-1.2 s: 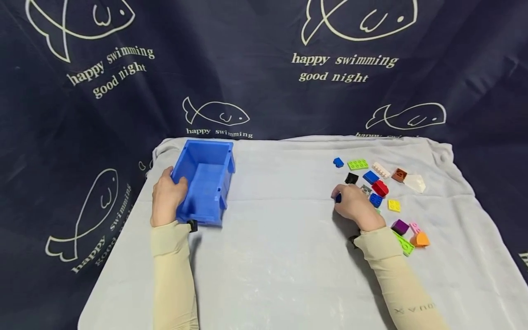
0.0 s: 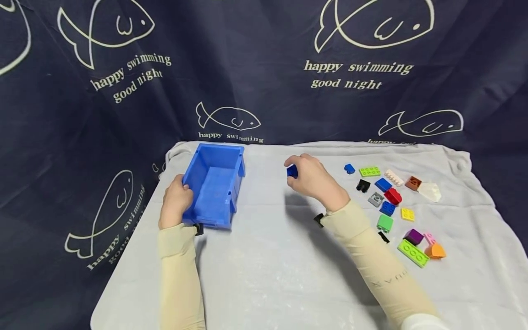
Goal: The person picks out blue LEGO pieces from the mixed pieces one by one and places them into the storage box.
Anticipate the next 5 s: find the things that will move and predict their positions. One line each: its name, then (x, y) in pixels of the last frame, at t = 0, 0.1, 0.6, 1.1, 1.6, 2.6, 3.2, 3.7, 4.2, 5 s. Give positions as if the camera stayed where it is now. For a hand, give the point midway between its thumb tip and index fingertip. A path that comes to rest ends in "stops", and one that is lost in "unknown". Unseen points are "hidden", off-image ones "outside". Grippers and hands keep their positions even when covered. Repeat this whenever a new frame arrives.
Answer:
dark blue square LEGO brick: (292, 171) (285, 170) (249, 163) (221, 160) (216, 168) (208, 182) stops
right hand: (293, 172) (285, 170) (251, 164) (220, 163) (211, 165) (203, 168) (206, 170) (206, 172) (202, 165) (212, 165)

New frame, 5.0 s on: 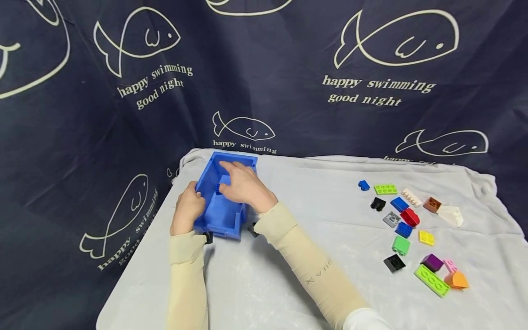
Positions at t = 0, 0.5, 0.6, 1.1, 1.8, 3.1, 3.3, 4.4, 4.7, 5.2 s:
small blue LEGO piece: (364, 185) (364, 185) (364, 185) (364, 185) hidden hidden hidden (354, 173) (350, 168) (340, 165)
right hand: (226, 173) (272, 159) (286, 157) (335, 162) (353, 174) (356, 187) (357, 188) (353, 173) (348, 169) (339, 165)

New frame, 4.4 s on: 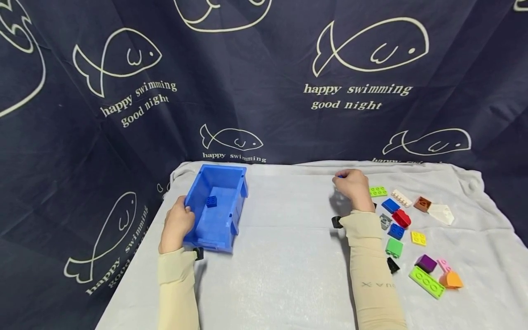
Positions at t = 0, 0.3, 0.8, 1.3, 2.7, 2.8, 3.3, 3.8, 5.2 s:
small blue LEGO piece: (341, 177) (336, 172) (325, 170) (315, 172) (247, 176) (242, 176) (219, 176) (208, 178) hidden
right hand: (341, 177) (335, 173) (326, 170) (315, 173) (247, 178) (241, 177) (218, 178) (208, 181) (213, 188)

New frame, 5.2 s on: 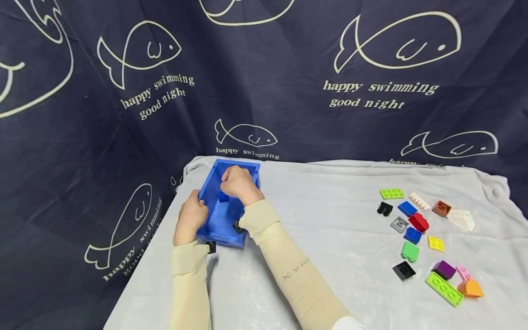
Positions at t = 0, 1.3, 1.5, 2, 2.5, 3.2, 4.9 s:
right hand: (228, 184) (239, 170) (247, 165) (274, 165) (299, 165) (355, 172) unknown

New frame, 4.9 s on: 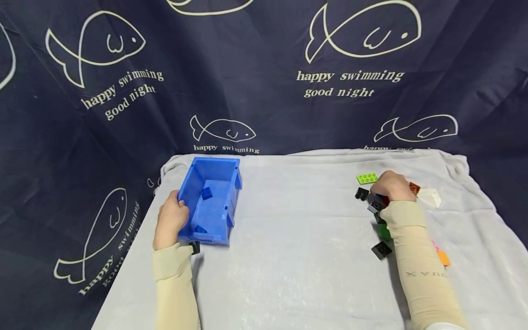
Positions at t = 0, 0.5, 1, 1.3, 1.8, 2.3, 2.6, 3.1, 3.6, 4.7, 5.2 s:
blue sloped LEGO brick: hidden hidden hidden hidden hidden (384, 179) (383, 176) (379, 164) (362, 158) (295, 149) (265, 156)

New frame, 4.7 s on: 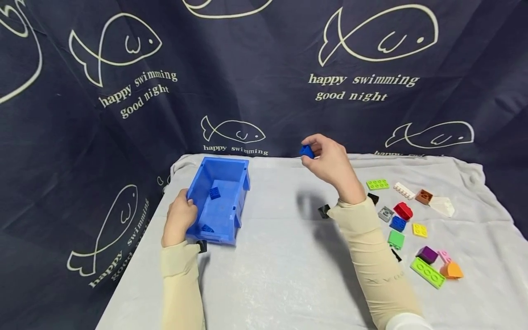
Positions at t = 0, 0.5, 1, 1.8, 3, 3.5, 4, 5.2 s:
blue sloped LEGO brick: (307, 151) (277, 157) (246, 165) (216, 168) hidden hidden hidden (227, 204)
right hand: (308, 151) (278, 155) (246, 162) (218, 167) (215, 177) (219, 176) (220, 176) (233, 167)

